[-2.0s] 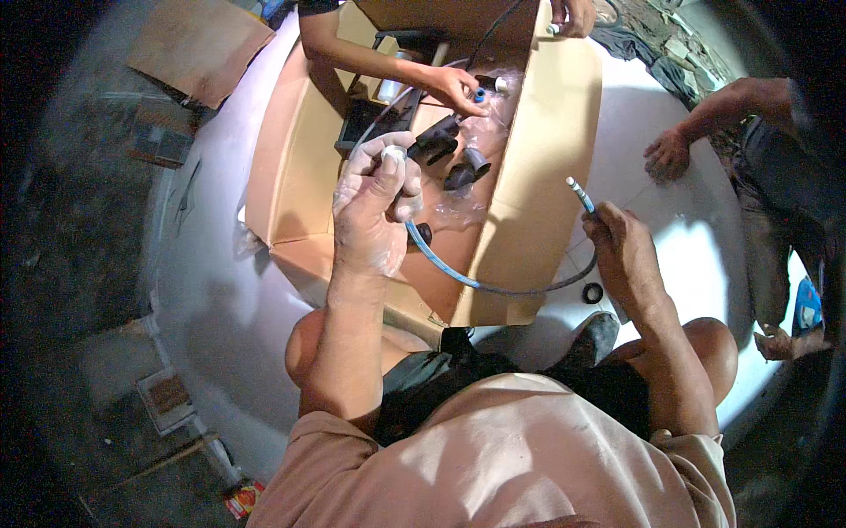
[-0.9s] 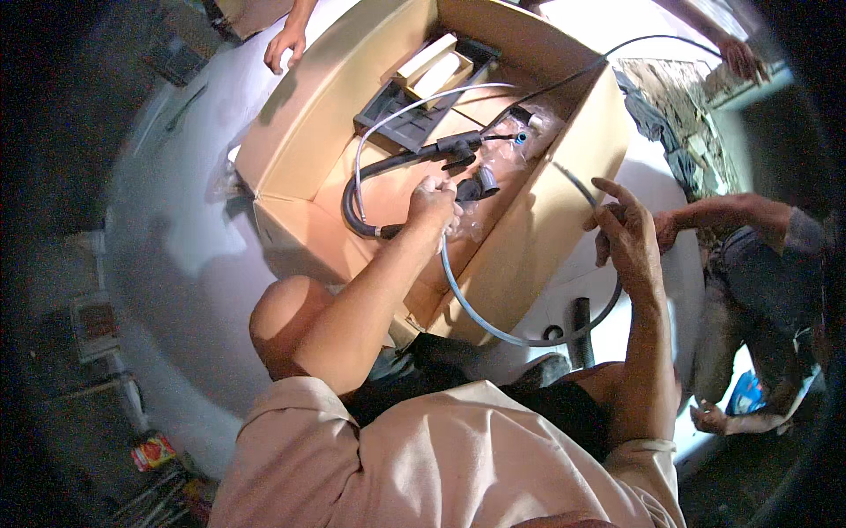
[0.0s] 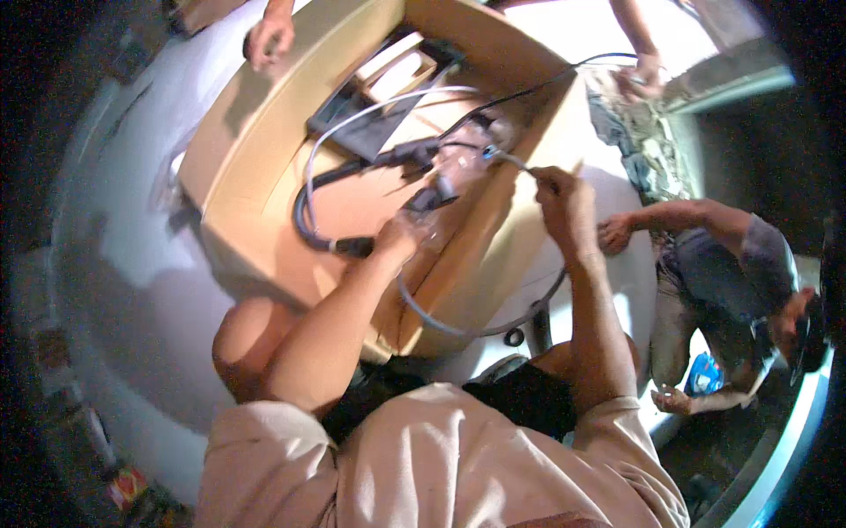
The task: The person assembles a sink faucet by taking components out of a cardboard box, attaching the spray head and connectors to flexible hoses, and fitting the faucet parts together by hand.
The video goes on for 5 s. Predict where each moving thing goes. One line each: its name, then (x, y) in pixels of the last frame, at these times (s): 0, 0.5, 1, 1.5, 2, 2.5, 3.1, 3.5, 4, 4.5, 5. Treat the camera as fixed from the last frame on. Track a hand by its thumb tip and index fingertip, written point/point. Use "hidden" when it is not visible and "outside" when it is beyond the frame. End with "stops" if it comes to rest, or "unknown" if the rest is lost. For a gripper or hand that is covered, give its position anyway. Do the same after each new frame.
blue braided hose: (496, 330) (494, 335) (494, 342) (491, 334) (488, 332) (490, 336) (498, 344) (504, 366) (505, 383) (504, 389) (468, 382)
left hand: (423, 231)/(418, 237) (432, 234)/(429, 249) (422, 237)/(427, 242) (416, 241)/(423, 238) (416, 239)/(421, 237) (409, 238)/(416, 231) (423, 189)/(424, 196) (518, 229)/(513, 218) (513, 253)/(508, 250) (507, 252)/(501, 249) (399, 208)/(405, 197)
right hand: (543, 181)/(536, 175) (550, 202)/(544, 196) (551, 210)/(548, 204) (538, 196)/(534, 190) (538, 191)/(535, 185) (548, 192)/(543, 186) (596, 222)/(587, 219) (577, 269)/(568, 263) (533, 302)/(515, 301) (526, 296)/(523, 276) (535, 301)/(527, 273)

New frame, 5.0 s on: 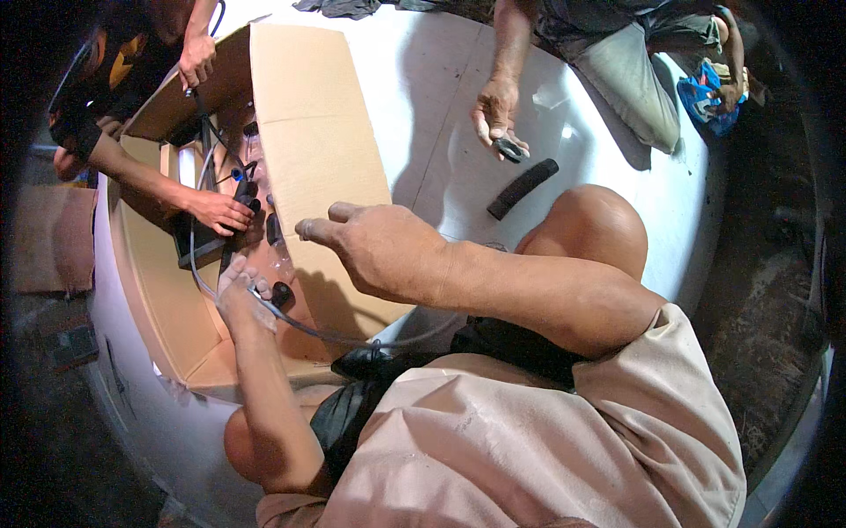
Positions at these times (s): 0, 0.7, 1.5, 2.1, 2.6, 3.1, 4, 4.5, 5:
blue braided hose: (403, 342) (417, 359) (392, 360) (389, 368) (390, 373) (376, 371) (386, 372) stops
left hand: (242, 269)/(241, 256) (256, 243)/(258, 255) (235, 170)/(234, 173) (248, 140)/(261, 153) (285, 251)/(283, 265) (294, 242)/(285, 247) (325, 239)/(313, 237) (329, 237)/(318, 235) (323, 239)/(312, 240)
right hand: (342, 245)/(315, 230) (355, 259)/(320, 244) (390, 227)/(362, 218) (379, 228)/(347, 219) (354, 220)/(330, 213) (360, 207)/(340, 203) (372, 218)/(354, 212) stops

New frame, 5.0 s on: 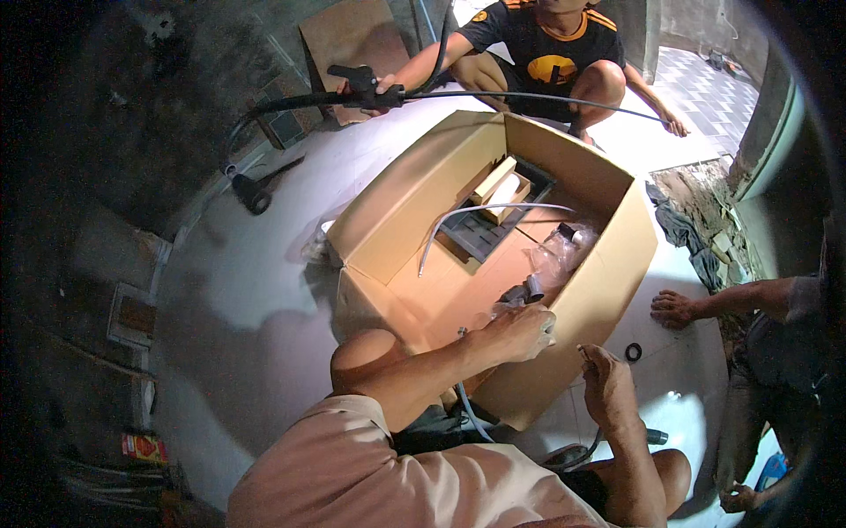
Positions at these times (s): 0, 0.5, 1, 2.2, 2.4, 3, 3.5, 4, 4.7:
blue braided hose: (485, 436) (483, 435) (484, 435) (487, 434) (483, 436) (482, 438) (518, 423) (474, 81) (474, 81)
left hand: (550, 340)/(542, 332) (539, 332)/(537, 331) (543, 327)/(541, 320) (536, 331)/(551, 313) (539, 334)/(555, 308) (537, 333)/(547, 315) (538, 327)/(531, 323) (545, 275)/(545, 290) (527, 240)/(529, 227)
right hand: (590, 363)/(587, 350) (591, 360)/(582, 351) (587, 362)/(582, 348) (592, 364)/(583, 350) (589, 366)/(581, 352) (594, 360)/(590, 349) (623, 321)/(625, 311) (636, 294)/(633, 286) (576, 341)/(575, 332)

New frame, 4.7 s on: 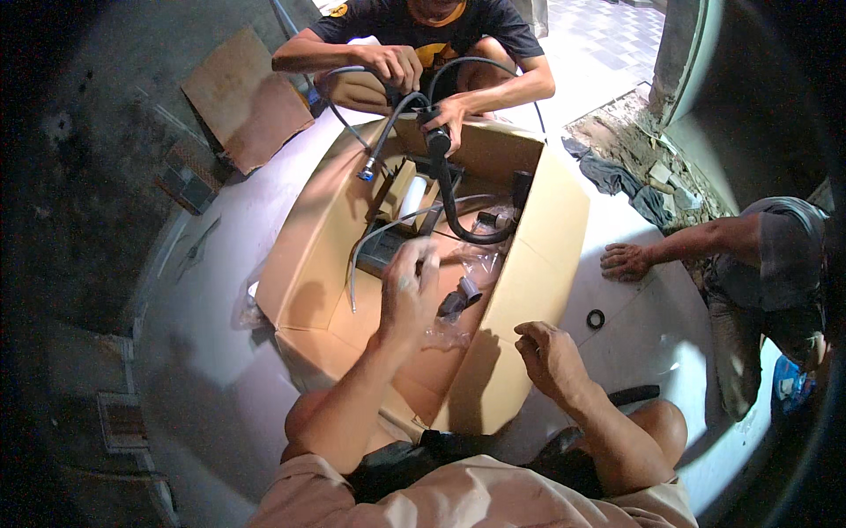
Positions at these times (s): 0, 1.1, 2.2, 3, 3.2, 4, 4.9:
left hand: (436, 259)/(434, 244) (455, 346)/(455, 327) (435, 315)/(426, 307) (376, 248)/(376, 238) (374, 249)/(383, 237) (386, 246)/(398, 237) (390, 246)/(401, 240)
right hand: (524, 343)/(521, 332) (517, 357)/(515, 344) (514, 360)/(513, 347) stops

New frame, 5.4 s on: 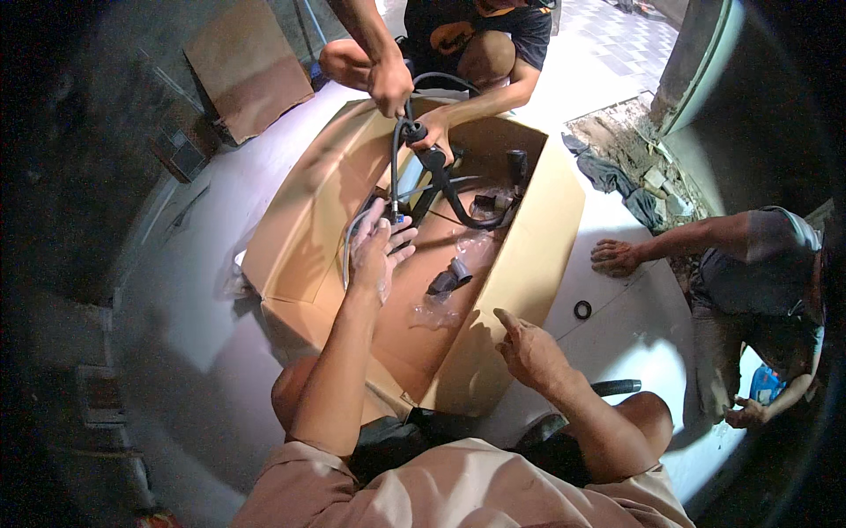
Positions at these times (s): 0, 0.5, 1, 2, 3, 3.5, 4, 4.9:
gray flexible hose: (364, 214) (364, 214) (364, 214) (364, 214) (382, 230) (340, 290) (443, 378) (683, 314)
left hand: (385, 217)/(389, 207) (387, 215)/(398, 208) (385, 213)/(395, 204) (445, 246)/(397, 220) (342, 276)/(348, 271) (252, 263)/(263, 254) (246, 209)/(287, 174) (437, 284)/(430, 281)
right hand: (506, 344)/(503, 315) (504, 345)/(502, 316) (507, 339)/(502, 294) (476, 267)/(472, 250) (369, 242)/(364, 233) (362, 302)/(355, 289) (465, 265)/(458, 219) (762, 282)/(754, 257)

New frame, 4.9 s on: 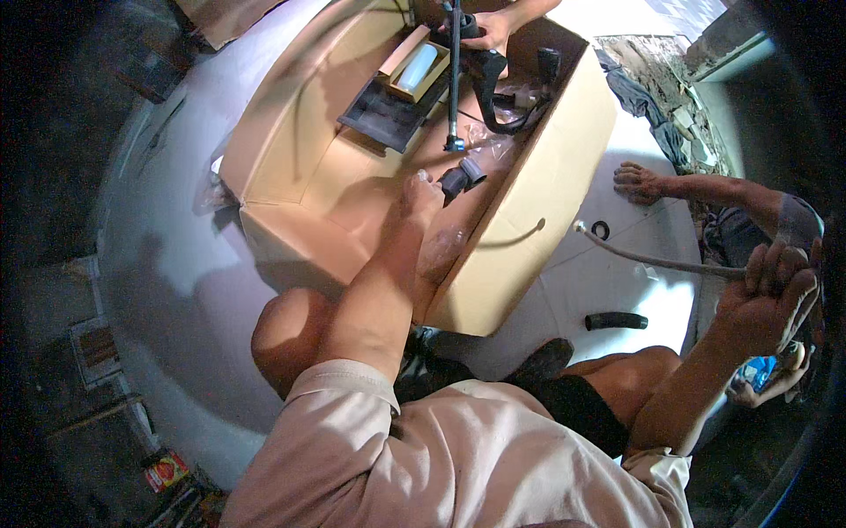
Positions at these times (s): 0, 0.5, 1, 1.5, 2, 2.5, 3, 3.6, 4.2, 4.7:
blue braided hose: outside outside outside outside outside outside outside (447, 13) (441, 41) (440, 31)
gray flexible hose: (734, 273) (767, 275) (789, 290) (788, 291) (778, 295) (796, 307) (768, 253) (731, 220) (700, 215) (699, 228)
left hand: (438, 183)/(431, 179) (437, 186)/(431, 170) (452, 194)/(436, 172) (442, 178)/(424, 161) (513, 70)/(514, 50) (542, 93)/(547, 48) (585, 62)/(571, 55) (519, 87)/(535, 81) (519, 138)/(519, 134) (522, 133)/(528, 130)
right hand: (808, 276)/(804, 247) (808, 322)/(805, 297) (807, 344)/(805, 308) (809, 353)/(808, 322) (801, 317)/(801, 296) (792, 300)/(792, 275) (756, 259)/(761, 231) (740, 233)/(745, 201) (706, 229)/(705, 213) (702, 231)/(703, 215)

